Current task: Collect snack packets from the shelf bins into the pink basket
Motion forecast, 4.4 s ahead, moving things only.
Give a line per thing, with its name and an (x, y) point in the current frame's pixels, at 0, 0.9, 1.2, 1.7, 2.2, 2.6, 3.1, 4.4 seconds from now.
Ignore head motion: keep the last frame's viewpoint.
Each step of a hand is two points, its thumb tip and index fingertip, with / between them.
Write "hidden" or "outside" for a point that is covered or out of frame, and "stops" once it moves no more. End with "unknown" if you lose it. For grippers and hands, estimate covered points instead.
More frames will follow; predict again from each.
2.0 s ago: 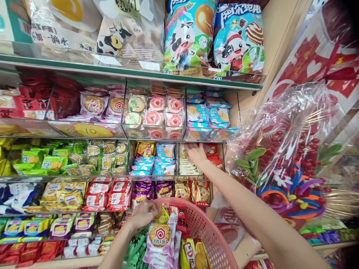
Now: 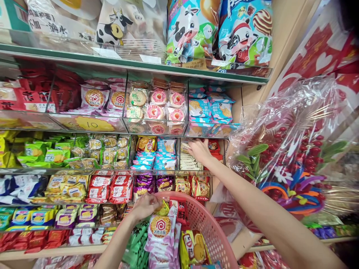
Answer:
pink plastic basket: (177, 245) outside outside outside outside outside (175, 266) (175, 253)
cream digestive biscuit packets: (188, 146) (195, 222) outside outside outside outside hidden hidden
left hand: (161, 202)/(156, 207) (165, 203)/(158, 208) (164, 203)/(158, 209) (164, 203)/(158, 209) (165, 203)/(158, 208) (164, 202)/(157, 209) (163, 202)/(157, 207) (161, 195)/(157, 190)
right hand: (189, 148)/(190, 149) (197, 229)/(200, 228) outside outside outside outside unknown

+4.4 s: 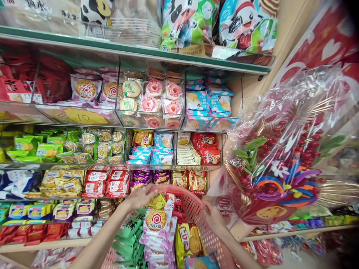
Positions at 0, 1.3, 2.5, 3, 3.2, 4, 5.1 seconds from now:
pink plastic basket: (171, 245) (172, 227) (170, 230) (171, 254) outside outside outside
cream digestive biscuit packets: hidden hidden hidden (184, 140) (189, 140) (190, 257) outside
left hand: (157, 190)/(154, 185) (162, 188)/(159, 187) (159, 189)/(157, 190) (162, 191)/(158, 190) (163, 192)/(159, 189) (170, 192)/(162, 185) (170, 196)/(161, 189)
right hand: (202, 204)/(199, 205) (188, 143)/(180, 137) (187, 141)/(180, 135) (190, 143)/(188, 140) (192, 145)/(194, 144) outside/(192, 262) outside

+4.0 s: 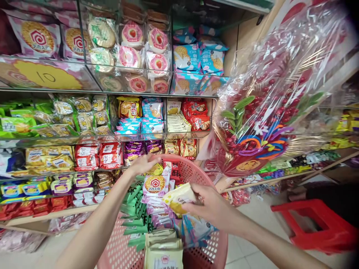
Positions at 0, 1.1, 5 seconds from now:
pink plastic basket: (164, 223) (168, 229) (162, 194)
cream digestive biscuit packets: (179, 198) outside hidden
left hand: (161, 159)/(153, 155) (162, 161)/(154, 158) (152, 164)/(144, 160)
right hand: (184, 205)/(181, 201) outside (166, 114)/(167, 108)

